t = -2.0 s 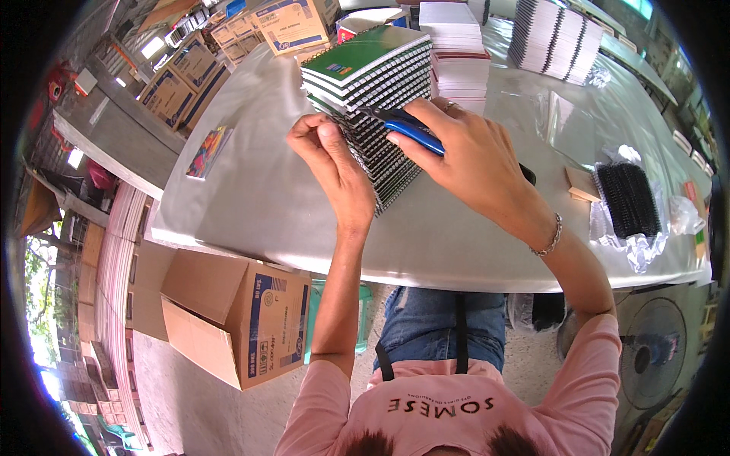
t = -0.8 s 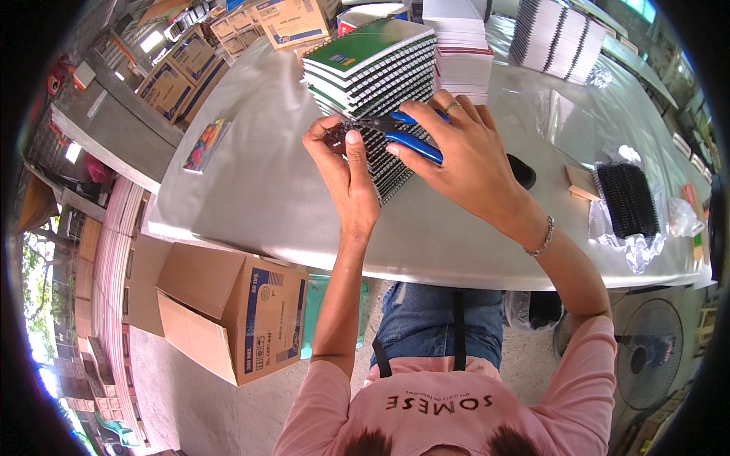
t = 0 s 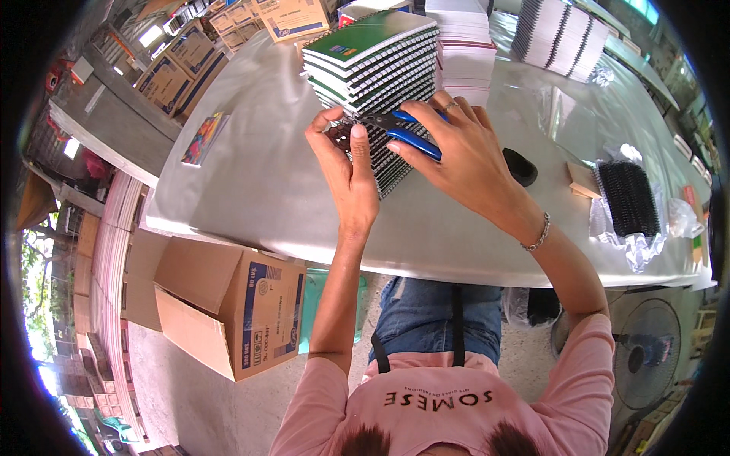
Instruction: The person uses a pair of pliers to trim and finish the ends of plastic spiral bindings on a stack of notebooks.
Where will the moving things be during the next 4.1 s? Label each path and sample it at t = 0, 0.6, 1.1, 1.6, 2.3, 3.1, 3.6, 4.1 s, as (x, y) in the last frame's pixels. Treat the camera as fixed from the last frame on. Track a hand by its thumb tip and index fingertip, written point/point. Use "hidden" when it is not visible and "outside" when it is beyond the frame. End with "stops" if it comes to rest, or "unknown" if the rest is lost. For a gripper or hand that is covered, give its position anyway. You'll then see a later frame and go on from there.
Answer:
blue-handled cutting pliers: (401, 129) (403, 133) (398, 140) (401, 139) (406, 147) (406, 153) stops
bunch of black spiral offcuts: (340, 135) (333, 141) (344, 149) (338, 147) (341, 151) (346, 156) (349, 158) (352, 163)
left hand: (352, 124)/(340, 109) (339, 130)/(335, 117) (348, 131)/(349, 125) (345, 137)/(343, 125) (344, 141)/(339, 130) (354, 146)/(348, 135) (358, 148)/(352, 139) (361, 154)/(356, 144)
right hand: (397, 149)/(410, 109) (398, 151)/(414, 119) (392, 152)/(414, 134) (395, 159)/(410, 122) (398, 164)/(416, 140) (401, 169)/(416, 138) (396, 168)/(411, 150) (397, 174)/(410, 142)

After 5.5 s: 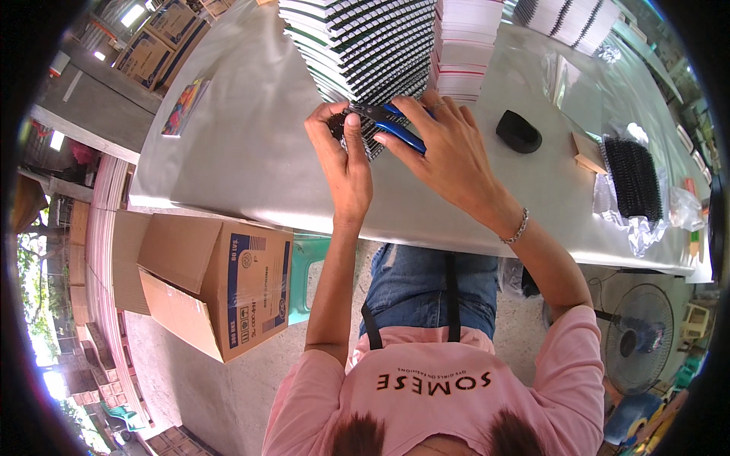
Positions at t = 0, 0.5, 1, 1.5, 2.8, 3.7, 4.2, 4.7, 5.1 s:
blue-handled cutting pliers: (389, 121) (390, 121) (402, 129) (391, 125) (404, 126) (401, 132) (390, 133) (392, 137) (400, 140)
bunch of black spiral offcuts: (336, 123) (335, 125) (327, 125) (337, 130) (333, 132) (328, 134) (336, 136) (339, 141) (330, 141)
left hand: (349, 116)/(344, 108) (347, 117)/(340, 108) (337, 115)/(334, 106) (349, 120)/(340, 110) (344, 124)/(337, 113) (336, 123)/(330, 112) (347, 125)/(341, 116) (354, 131)/(343, 119) (339, 130)/(337, 120)
right hand: (382, 141)/(398, 106) (383, 141)/(400, 105) (388, 146)/(410, 126) (382, 145)/(397, 110) (393, 145)/(412, 109) (391, 148)/(411, 120) (382, 151)/(399, 129) (385, 154)/(400, 122) (386, 155)/(405, 135)

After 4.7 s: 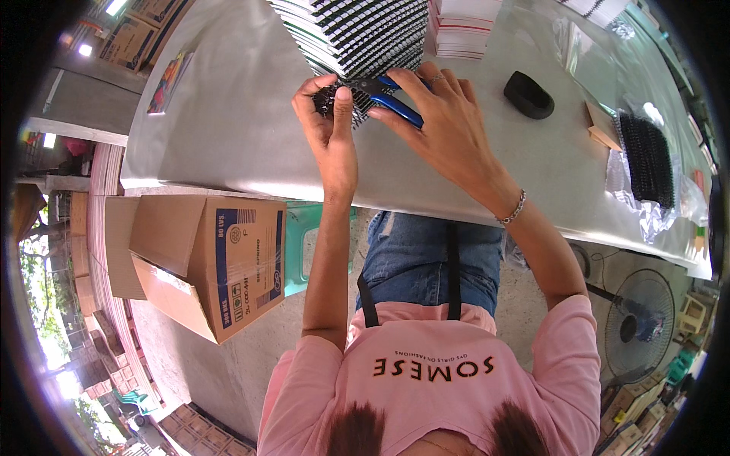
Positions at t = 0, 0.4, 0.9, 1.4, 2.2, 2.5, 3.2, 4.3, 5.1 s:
blue-handled cutting pliers: (386, 96) (394, 98) (385, 100) (394, 105) (400, 110) (391, 111) (393, 115) (396, 118) (394, 121)
bunch of black spiral offcuts: (325, 101) (315, 102) (328, 107) (325, 110) (322, 116) (333, 115) (336, 121) stops
left hand: (341, 90)/(329, 78) (325, 90)/(323, 79) (346, 97)/(335, 86) (338, 98)/(326, 85) (331, 103)/(326, 91) (349, 105)/(337, 93) (351, 109)/(338, 98) (355, 111)/(341, 99) (354, 113)/(341, 106)
right hand: (377, 115)/(395, 79) (379, 115)/(401, 93) (375, 117)/(393, 89) (384, 125)/(402, 88) (383, 125)/(403, 101) (379, 132)/(397, 92) (382, 133)/(400, 98) (386, 137)/(404, 101) (380, 137)/(399, 112)

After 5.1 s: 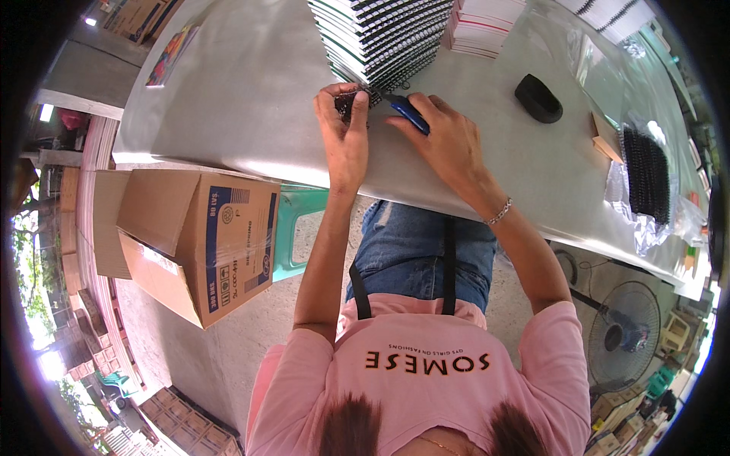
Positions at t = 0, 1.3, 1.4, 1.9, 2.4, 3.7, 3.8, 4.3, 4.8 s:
bunch of black spiral offcuts: (344, 105) (351, 107) (351, 106) (355, 109) (350, 108) (351, 110) (353, 106) (360, 111) (359, 109)
left hand: (365, 98)/(351, 89) (370, 100)/(358, 92) (367, 101)/(355, 93) (370, 107)/(359, 94) (363, 106)/(349, 93) (363, 109)/(349, 94) (361, 110)/(346, 94) (372, 114)/(360, 99) (370, 113)/(359, 101)
right hand: (389, 124)/(411, 101) (388, 124)/(406, 97) (389, 125)/(407, 103) (393, 130)/(413, 98) (394, 131)/(416, 108) (392, 133)/(413, 110) (395, 134)/(418, 109) (392, 132)/(411, 105) (400, 135)/(417, 109)

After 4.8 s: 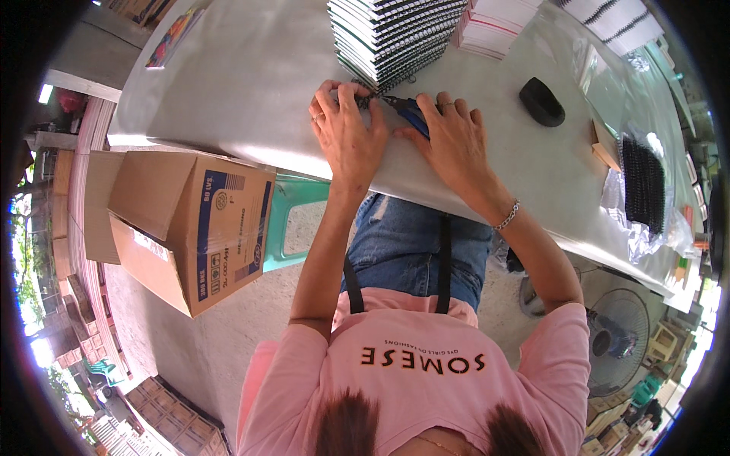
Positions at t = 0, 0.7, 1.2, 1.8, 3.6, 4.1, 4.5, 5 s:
blue-handled cutting pliers: (407, 109) (399, 108) (485, 102) (494, 109) stops
bunch of black spiral offcuts: (362, 100) (363, 103) (364, 117) (366, 105) (429, 118) (555, 200) hidden hidden
left hand: (372, 105)/(362, 92) (372, 105)/(361, 93) (373, 119)/(357, 99) (378, 108)/(358, 84) (360, 109)/(366, 102) (427, 222)/(427, 221) (388, 200)/(390, 196) (373, 184)/(369, 177)
right hand: (401, 129)/(420, 104) (395, 125)/(412, 105) (469, 118)/(488, 88) (406, 93)/(409, 76) (413, 134)/(413, 121) (552, 188)/(549, 181) (582, 275)/(580, 268) (499, 218)/(499, 219)

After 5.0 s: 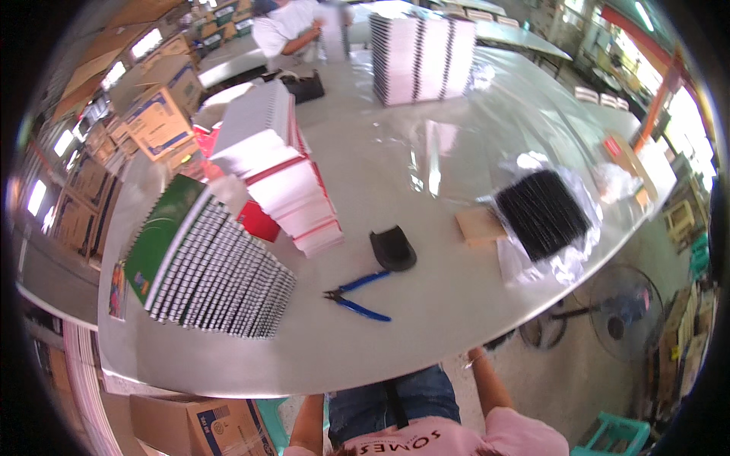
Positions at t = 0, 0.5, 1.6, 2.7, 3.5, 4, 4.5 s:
blue-handled cutting pliers: (356, 295) (356, 295) (356, 295) (356, 295) (356, 284) (246, 308) (219, 308)
left hand: (331, 360)/(327, 355) (334, 358)/(328, 354) (335, 348)/(326, 343) (332, 425)/(321, 386) (190, 353)/(171, 329) (118, 262)/(133, 231) (146, 250)/(152, 235)
right hand: (451, 321)/(453, 321) (434, 320)/(437, 319) (419, 325)/(420, 325) (372, 325)/(366, 284) (367, 298)/(363, 269) (257, 336)/(247, 281) (230, 332)/(217, 286)

